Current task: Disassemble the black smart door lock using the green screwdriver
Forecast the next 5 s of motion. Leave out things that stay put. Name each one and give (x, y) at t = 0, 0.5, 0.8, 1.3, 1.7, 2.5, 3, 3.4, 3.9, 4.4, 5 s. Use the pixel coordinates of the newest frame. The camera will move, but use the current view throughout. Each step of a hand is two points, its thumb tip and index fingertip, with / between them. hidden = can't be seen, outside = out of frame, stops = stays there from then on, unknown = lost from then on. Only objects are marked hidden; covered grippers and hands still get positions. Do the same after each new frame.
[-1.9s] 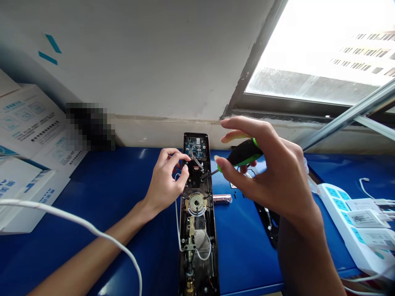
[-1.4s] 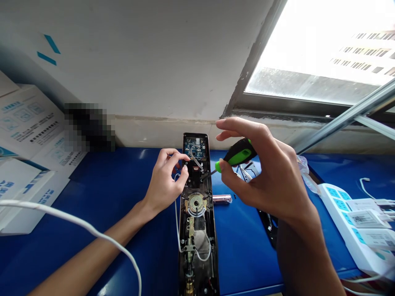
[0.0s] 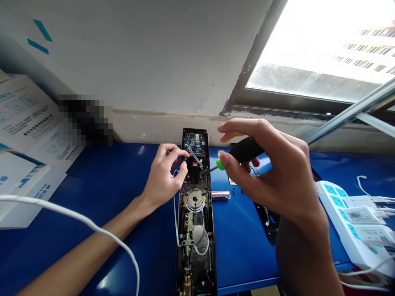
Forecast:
right hand: (227, 158)/(220, 135) (235, 158)/(221, 132) (224, 156)/(220, 140) (230, 158)/(219, 131) (234, 155)/(222, 128) (234, 159)/(221, 129) (230, 158)/(221, 134) (224, 160)/(220, 132) (233, 161)/(219, 127) (229, 157)/(219, 129) (231, 158)/(219, 126)

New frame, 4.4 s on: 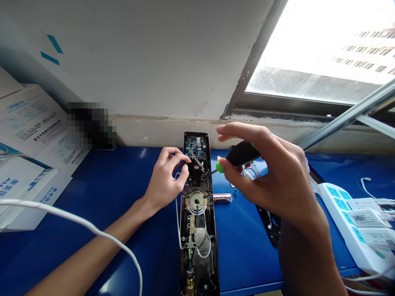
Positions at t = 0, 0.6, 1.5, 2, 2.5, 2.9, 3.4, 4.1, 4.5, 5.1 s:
green and black screwdriver: (236, 156) (237, 157) (261, 148) (278, 143) (275, 147) (283, 159) (280, 157) (288, 153) (279, 138) (214, 147)
small black screw: hidden (202, 178) (201, 174) (202, 173) (209, 173) hidden hidden hidden hidden hidden
left hand: (186, 165)/(191, 163) (185, 164)/(191, 162) (195, 174)/(200, 159) (201, 178)/(204, 172) (209, 177)/(215, 173) (225, 170)/(222, 177) (223, 171)/(223, 175) (234, 171)/(231, 174) (180, 158)/(187, 149) (182, 187)/(191, 173)
right hand: (230, 160)/(220, 134) (231, 161)/(220, 131) (254, 153)/(257, 114) (266, 149)/(287, 103) (268, 154)/(263, 125) (275, 164)/(261, 141) (275, 161)/(263, 141) (281, 158)/(271, 137) (267, 145)/(281, 113) (207, 156)/(207, 130)

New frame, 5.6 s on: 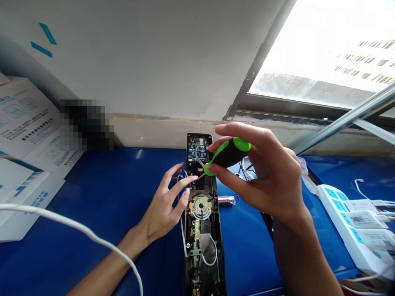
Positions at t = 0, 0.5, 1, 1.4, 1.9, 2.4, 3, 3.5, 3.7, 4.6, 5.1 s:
green and black screwdriver: (224, 157) (222, 161) (226, 159) (226, 159) (228, 165) (229, 163) (229, 163) (230, 163) (231, 161) (227, 160) (228, 158)
left hand: (186, 191)/(197, 178) (191, 193)/(187, 170) (192, 195)/(189, 173) (192, 195)/(189, 174) (191, 192)/(188, 173) (192, 193)/(189, 170) stops
right hand: (215, 169)/(217, 134) (202, 166)/(212, 145) (210, 162)/(215, 139) (210, 164)/(214, 139) (207, 161)/(221, 158) (220, 168)/(218, 155) (220, 167)/(216, 147) (222, 167)/(216, 143) (214, 169)/(220, 142) (215, 172)/(216, 131) (218, 171)/(216, 129)

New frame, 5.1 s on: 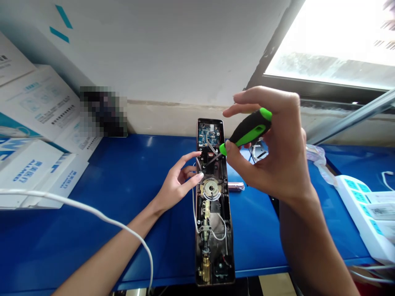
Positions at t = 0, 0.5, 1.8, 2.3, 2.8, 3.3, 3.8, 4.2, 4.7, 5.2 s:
right hand: (230, 150)/(234, 99) (227, 148)/(232, 105) (234, 150)/(238, 110) (230, 144)/(236, 117) (229, 147)/(236, 113) (231, 149)/(235, 112) (231, 149)/(235, 110) (228, 145)/(236, 118) (232, 151)/(233, 111) (230, 151)/(233, 114)

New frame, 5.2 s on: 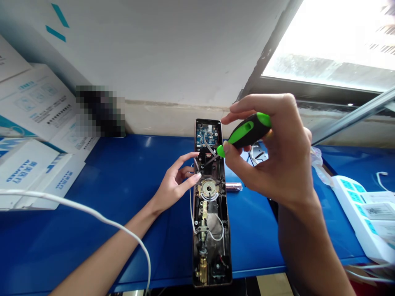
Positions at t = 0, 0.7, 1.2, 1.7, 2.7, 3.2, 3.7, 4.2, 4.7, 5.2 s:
green and black screwdriver: (241, 136) (264, 126) (269, 123) (289, 121) (317, 136) (326, 141) (314, 128) (288, 100) (267, 104) (261, 107)
left hand: (200, 175)/(199, 155) (199, 175)/(200, 160) (198, 174)/(202, 171) (197, 173)/(204, 169) (233, 160)/(235, 167) (237, 163)/(240, 168) (229, 152)/(234, 150) (202, 142)/(207, 133) (202, 145)/(206, 139) (202, 149)/(207, 143)
right hand: (227, 151)/(229, 115) (249, 146)/(259, 107) (255, 129)/(273, 103) (270, 128)/(290, 102) unknown

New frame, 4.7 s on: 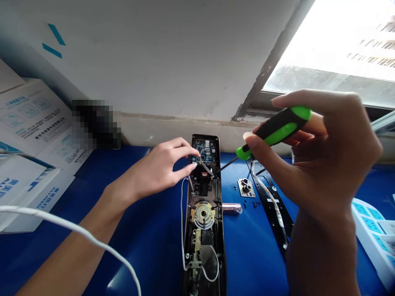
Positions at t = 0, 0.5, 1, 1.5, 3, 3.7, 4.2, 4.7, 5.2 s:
green and black screwdriver: (267, 135) (259, 138) (262, 144) (251, 145) (253, 148) (255, 149) (251, 150) (257, 155) (259, 162)
left hand: (196, 165)/(202, 158) (197, 170)/(203, 162) (199, 175)/(205, 166) (197, 169)/(204, 166) (198, 178)/(209, 156) (198, 179)/(205, 164) (199, 179)/(205, 163) (197, 176)/(202, 161) (197, 176)/(202, 164)
right hand: (249, 143)/(269, 112) (242, 146)/(255, 116) (247, 151)/(259, 121) (241, 152)/(246, 125) (238, 148)/(250, 129) (242, 149)/(254, 132) (239, 152)/(246, 134) (241, 160)/(250, 143) (246, 162)/(248, 153)

